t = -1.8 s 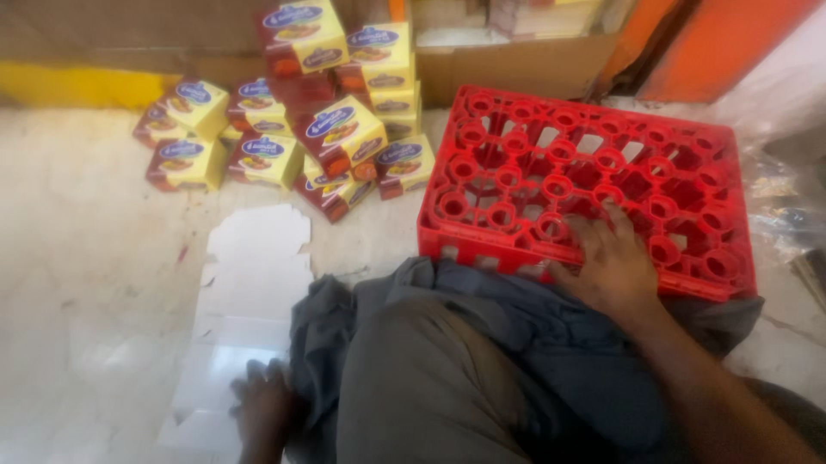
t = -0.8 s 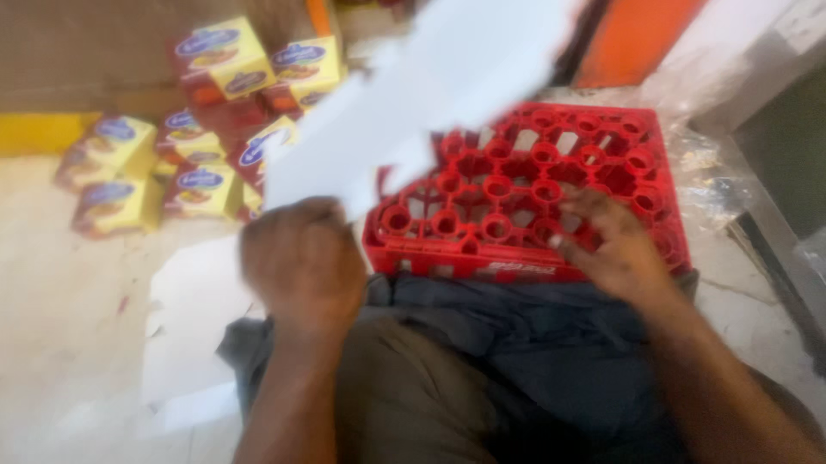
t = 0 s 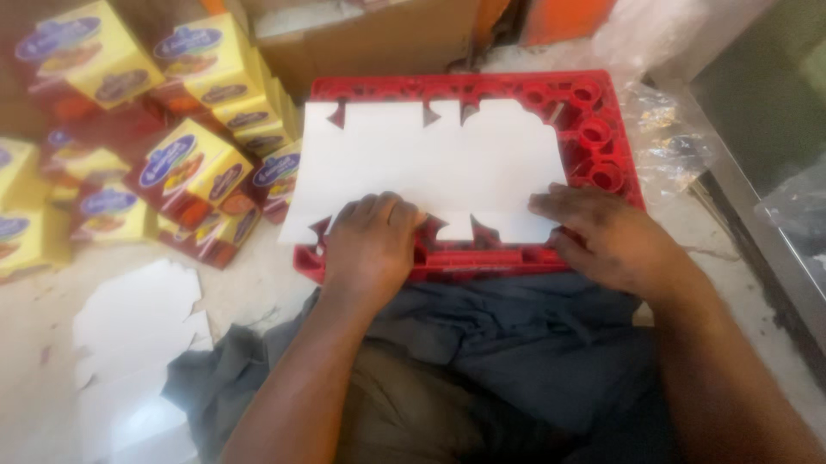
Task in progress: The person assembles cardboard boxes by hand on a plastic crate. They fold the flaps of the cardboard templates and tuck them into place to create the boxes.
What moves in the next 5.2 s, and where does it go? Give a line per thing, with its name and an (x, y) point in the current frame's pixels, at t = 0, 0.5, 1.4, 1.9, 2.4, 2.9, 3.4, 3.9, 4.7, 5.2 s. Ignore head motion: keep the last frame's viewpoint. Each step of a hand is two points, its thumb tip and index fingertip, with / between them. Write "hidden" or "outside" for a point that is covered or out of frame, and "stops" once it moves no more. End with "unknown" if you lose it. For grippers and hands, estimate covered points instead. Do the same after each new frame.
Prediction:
die-cut cardboard box template, white inside: (426, 171) (442, 168) (686, 79) (489, 147) (496, 119) (483, 133) (491, 131) (489, 126) (466, 129) (453, 136)
die-cut cardboard box template, white inside: hidden hidden (387, 187) (180, 350) (188, 364) stops
left hand: (417, 222)/(412, 219) (429, 236)/(422, 227) (333, 247)/(332, 245) (138, 441)/(129, 439) (463, 246)/(452, 215) (482, 252)/(466, 244) (487, 229)/(474, 219) (479, 225)/(456, 168) (455, 238)/(438, 187) (478, 254)/(484, 204)
right hand: (560, 246)/(547, 210) (558, 241)/(564, 226) (707, 171)/(723, 156) (495, 276)/(492, 230) (529, 238)/(538, 198) (547, 251)/(544, 228) (541, 228)/(548, 216) (490, 301)/(499, 225) (534, 253)/(553, 191) (509, 267)/(521, 229)

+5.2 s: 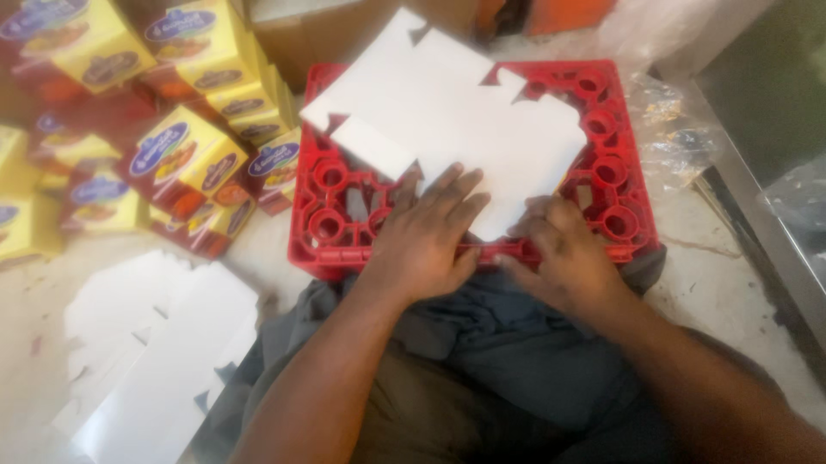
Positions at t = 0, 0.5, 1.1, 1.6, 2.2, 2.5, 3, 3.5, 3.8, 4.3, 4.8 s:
die-cut cardboard box template, white inside: (445, 126) (408, 162) (411, 167) (406, 168) (401, 168) (412, 179) (418, 174) (444, 176) (440, 172) (453, 178) (463, 176)
left hand: (472, 250)/(478, 198) (475, 233)/(476, 222) (482, 205)/(470, 173) (464, 207)/(442, 160) (454, 207)/(448, 167) (443, 242)/(438, 192) (458, 234)/(457, 229) (478, 240)/(476, 213) (473, 224)/(460, 192) (472, 229)/(462, 198) (477, 226)/(470, 202)
right hand: (504, 263)/(516, 224) (534, 235)/(533, 219) (476, 264)/(499, 202) (481, 282)/(500, 205) (447, 303)/(469, 202) (473, 285)/(485, 202) (492, 256)/(502, 203) (506, 246)/(501, 217) (496, 251)/(497, 217) (486, 270)/(488, 222) (484, 272)/(495, 218)

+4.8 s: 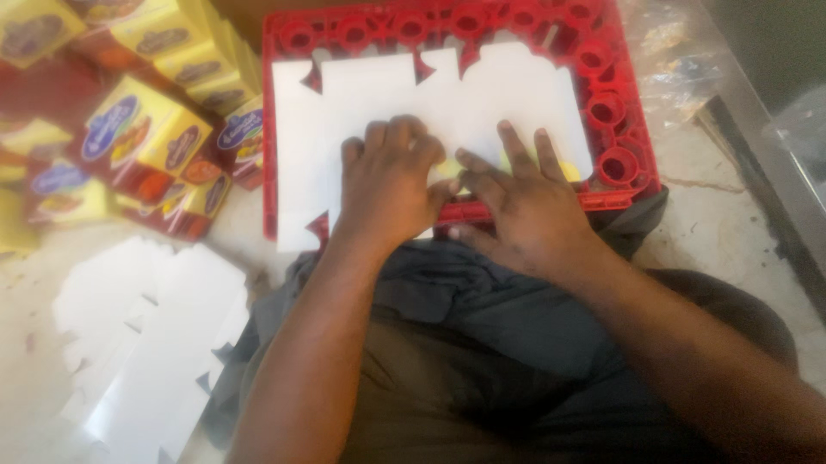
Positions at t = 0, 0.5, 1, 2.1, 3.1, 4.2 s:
die-cut cardboard box template, white inside: (429, 131) (427, 127) (426, 126) (465, 108) (468, 105) (525, 88)
left hand: (449, 186)/(439, 160) (444, 188)/(442, 164) (444, 193)/(442, 159) (454, 169)/(429, 121) (422, 191)/(419, 141) (444, 200)/(438, 186)
right hand: (461, 234)/(469, 175) (472, 242)/(475, 162) (454, 257)/(458, 167) (459, 252)/(466, 157) (439, 267)/(436, 175) (483, 227)/(494, 145)

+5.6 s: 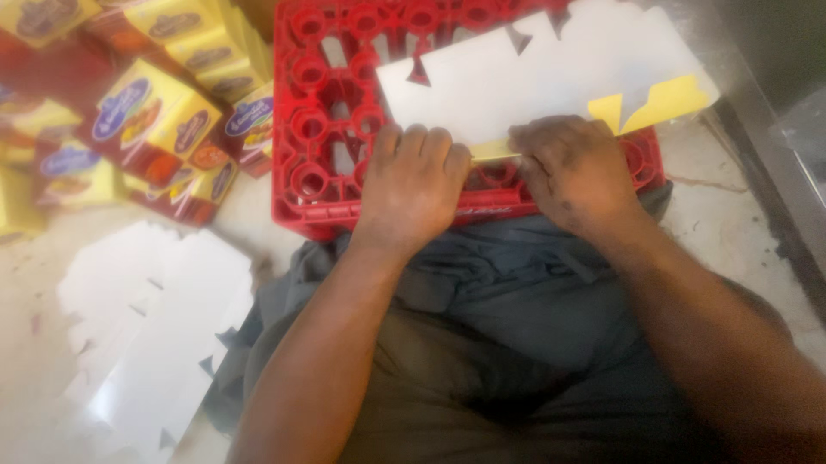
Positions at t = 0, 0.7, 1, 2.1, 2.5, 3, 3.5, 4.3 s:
die-cut cardboard box template, white inside: (545, 84) (526, 92) (496, 119) (444, 96) (411, 98) (397, 114) (384, 147) (401, 126)
left hand: (463, 164)/(453, 164) (486, 189)/(438, 173) (475, 179)/(438, 138) (477, 200)/(470, 181) (491, 205)/(480, 178) (508, 210)/(500, 154) (500, 220)/(502, 161) (504, 192)/(510, 160)
right hand: (521, 162)/(517, 140) (510, 173)/(505, 150) (497, 192)/(513, 184) (510, 230)/(518, 173) (531, 179)/(522, 165) (517, 166)/(517, 136) (518, 170)/(516, 143) (540, 155)/(535, 136)

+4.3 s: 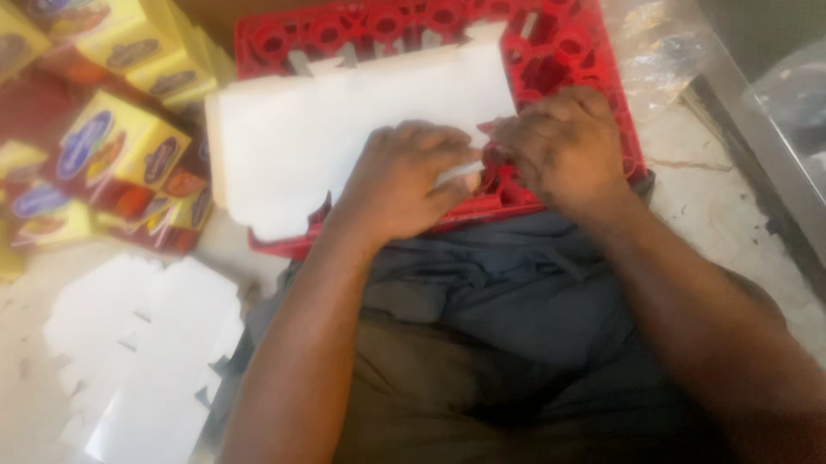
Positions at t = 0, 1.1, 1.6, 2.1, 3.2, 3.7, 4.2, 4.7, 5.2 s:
die-cut cardboard box template, white inside: (361, 131) (407, 113) (396, 106) (406, 102) (463, 117) (461, 101) (474, 92) (475, 87) (506, 84)
left hand: (471, 188)/(474, 156) (460, 142)/(432, 109) (421, 158)/(395, 116) (421, 160)/(406, 121) (466, 170)/(457, 141) (447, 151)/(432, 139) (444, 163)/(453, 138) (454, 170)/(450, 135) (452, 183)/(443, 170)
right hand: (503, 148)/(497, 130) (487, 165)/(480, 127) (463, 198)/(481, 124) (440, 222)/(449, 130) (504, 178)/(514, 150) (459, 222)/(464, 139) (468, 239)/(462, 148) (489, 190)/(491, 130) (509, 169)/(517, 112)

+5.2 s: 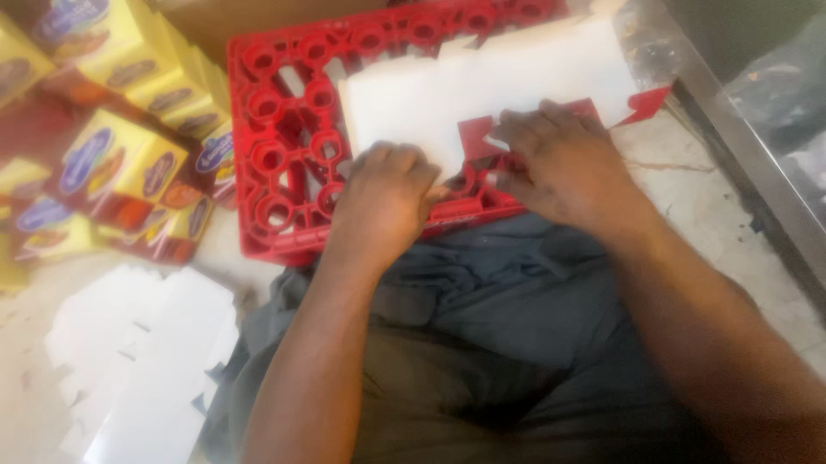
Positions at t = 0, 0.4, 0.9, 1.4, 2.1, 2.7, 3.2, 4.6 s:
die-cut cardboard box template, white inside: (490, 97) (492, 106) (490, 95) (478, 98) (502, 80) (449, 113) (432, 105) (468, 111)
left hand: (440, 194)/(432, 182) (425, 171)/(422, 155) (424, 167)/(416, 149) (383, 216)/(373, 162) (355, 161)/(344, 136) (431, 154)/(395, 116) (443, 155)/(417, 120) (468, 193)/(463, 176)
right hand: (496, 179)/(503, 123) (496, 180)/(521, 164) (436, 236)/(435, 163) (462, 202)/(455, 154) (544, 137)/(559, 115) (504, 177)/(506, 164) (522, 135)/(516, 132) (491, 188)/(481, 179)

